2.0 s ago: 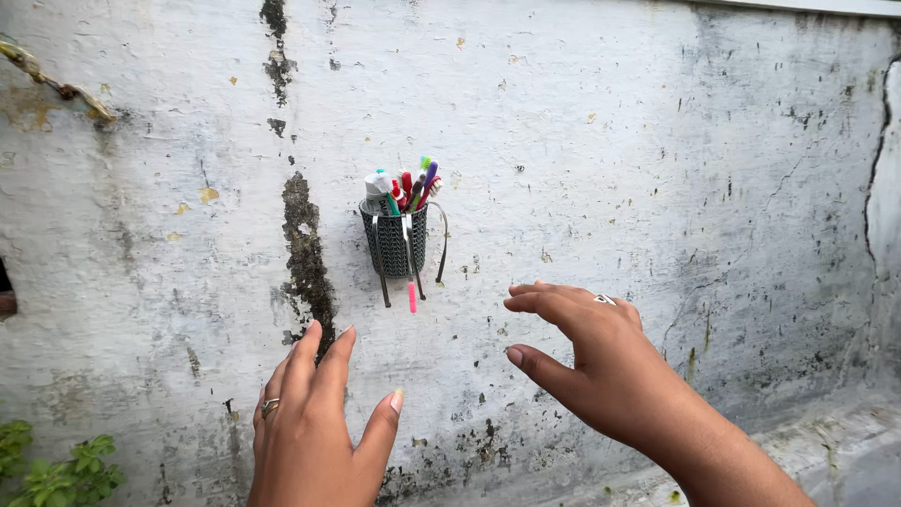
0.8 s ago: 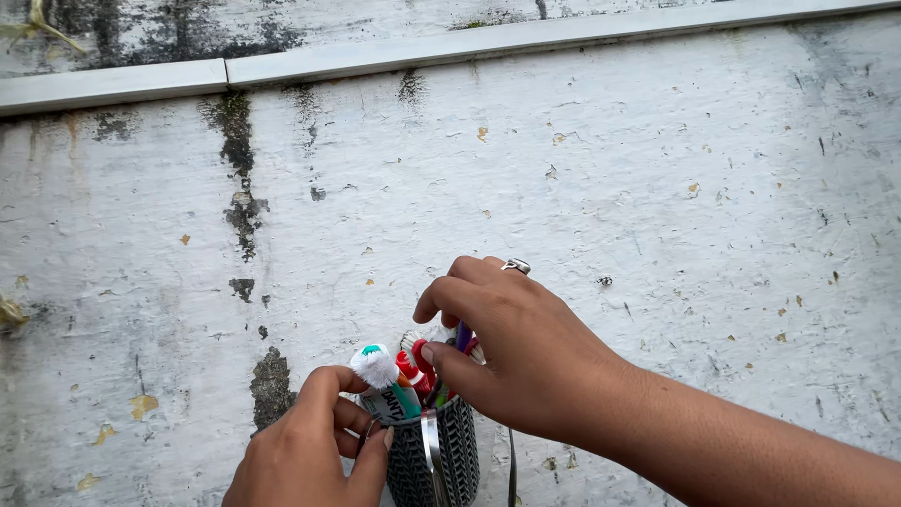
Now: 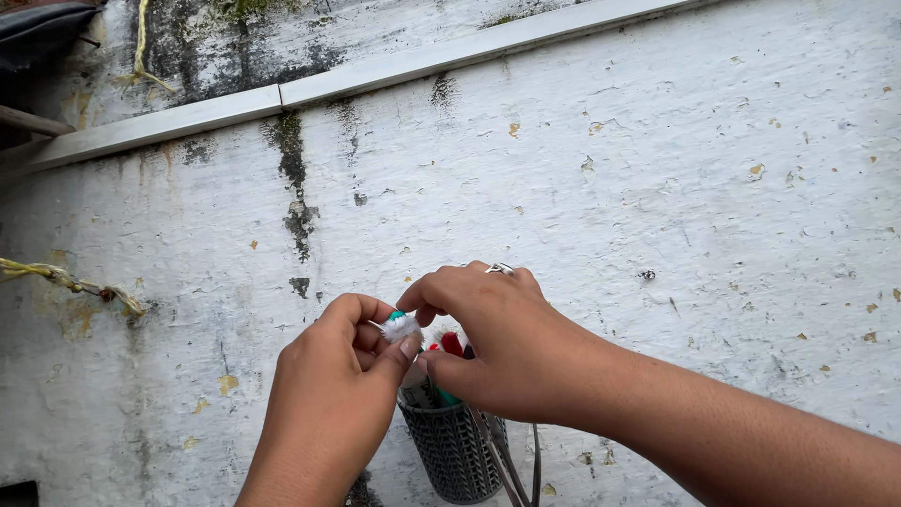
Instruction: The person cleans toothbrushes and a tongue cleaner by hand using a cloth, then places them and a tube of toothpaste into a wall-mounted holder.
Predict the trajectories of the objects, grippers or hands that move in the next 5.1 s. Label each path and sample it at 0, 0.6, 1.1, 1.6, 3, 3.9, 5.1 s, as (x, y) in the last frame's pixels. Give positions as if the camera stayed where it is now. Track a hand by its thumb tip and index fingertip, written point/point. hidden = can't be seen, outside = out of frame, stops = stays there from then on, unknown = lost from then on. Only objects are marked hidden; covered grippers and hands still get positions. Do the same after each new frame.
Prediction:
teal toothbrush: (434, 383) (333, 301) (221, 497) outside hidden hidden hidden
plain steel tongue cleaner: hidden (297, 276) (118, 491) outside hidden hidden hidden
left hand: (411, 345)/(389, 334) (229, 258)/(212, 213) outside unknown
right hand: (426, 367)/(413, 331) (313, 336)/(310, 329) outside outside unknown

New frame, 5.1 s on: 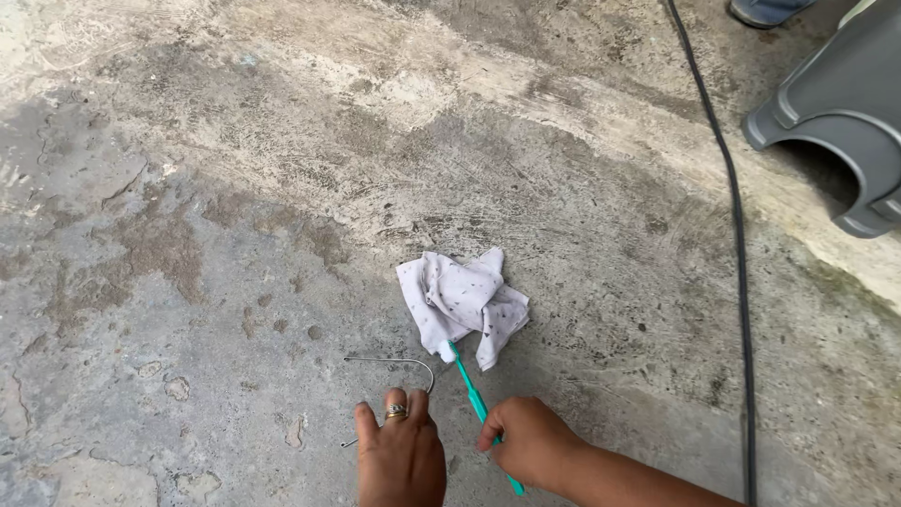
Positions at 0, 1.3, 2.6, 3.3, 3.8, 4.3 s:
left hand: (426, 443)/(416, 429) (548, 243)/(482, 207) unknown
right hand: (500, 455)/(488, 448) (726, 287)/(589, 309) unknown

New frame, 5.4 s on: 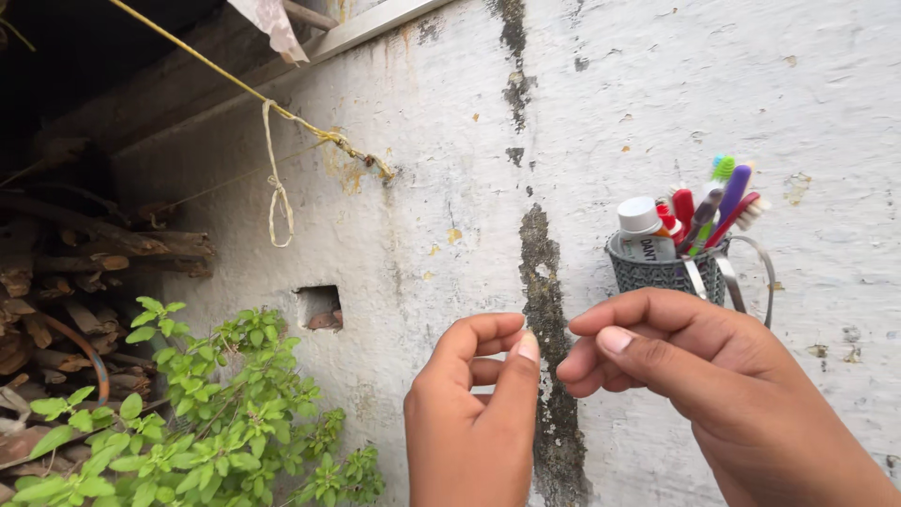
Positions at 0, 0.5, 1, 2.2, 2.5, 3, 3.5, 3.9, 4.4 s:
dark pink and white toothbrush: (722, 230) (722, 230) (722, 230) (785, 153) (767, 140) (498, 383) (364, 379) (99, 506) hidden
pink-tipped steel tongue cleaner: (695, 276) (695, 276) hidden (704, 90) (600, 95) (409, 327) (243, 396) outside hidden
left hand: (526, 347)/(513, 323) (695, 276)/(664, 255) (701, 260)/(675, 236) (687, 107)/(680, 84) (589, 119)/(583, 100) (394, 343)/(396, 325) (236, 410)/(232, 374) outside unknown
right hand: (617, 328)/(593, 329) (754, 233)/(746, 219) (724, 247)/(763, 220) (836, 61)/(856, 31) (857, 61)/(856, 28) (574, 311)/(569, 305) (455, 298)/(449, 298) (204, 352)/(191, 355) unknown

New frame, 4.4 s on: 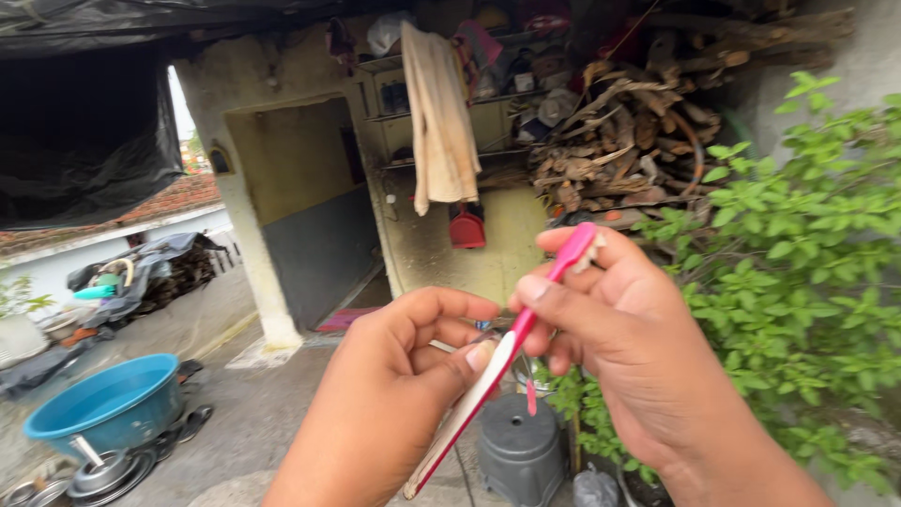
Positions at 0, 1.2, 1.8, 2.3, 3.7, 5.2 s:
dark pink and white toothbrush: (507, 349) (172, 356) (150, 404) (242, 501) outside (155, 474)
pink-tipped steel tongue cleaner: (493, 332) (173, 352) (153, 390) (206, 506) outside hidden
left hand: (488, 357)/(494, 319) (170, 361)/(172, 349) (152, 400)/(159, 385) (215, 506)/(213, 504) outside (187, 402)/(194, 396)
right hand: (538, 287)/(542, 248) (189, 346)/(193, 340) (183, 394)/(183, 369) (257, 501)/(263, 504) outside (212, 396)/(206, 396)

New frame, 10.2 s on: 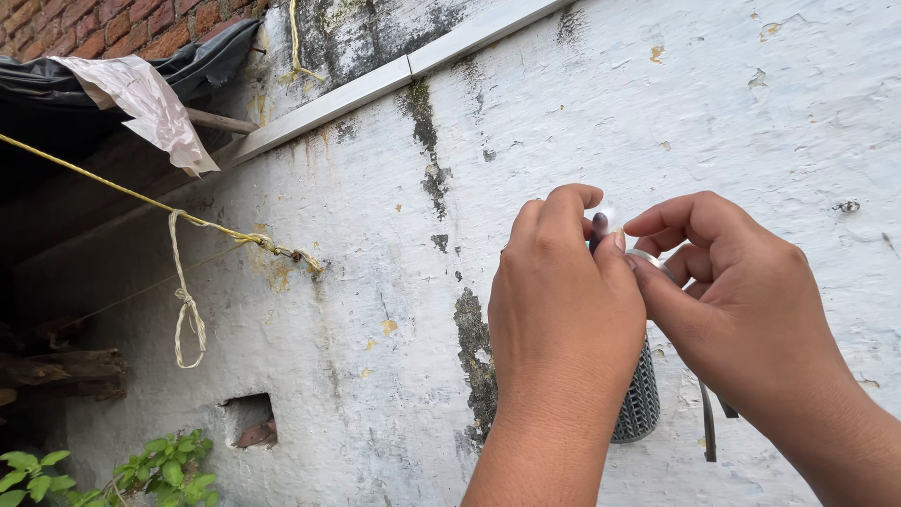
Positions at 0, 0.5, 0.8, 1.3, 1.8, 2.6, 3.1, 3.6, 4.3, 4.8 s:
brown and white patterned toothbrush: (598, 237) (573, 236) (557, 247) (530, 245) (472, 279) (291, 449) outside hidden hidden hidden
plain steel tongue cleaner: (641, 258) (631, 346) (613, 350) (542, 250) (464, 266) (321, 406) outside hidden hidden hidden
left hand: (606, 248)/(590, 223) (581, 235)/(562, 201) (566, 257)/(552, 244) (505, 288)/(516, 215) (476, 300)/(463, 241) (258, 492)/(266, 455) outside unknown
right hand: (635, 265)/(646, 245) (586, 270)/(592, 225) (567, 283)/(574, 244) (522, 256)/(530, 225) (452, 273)/(457, 224) (303, 432)/(312, 406) outside unknown

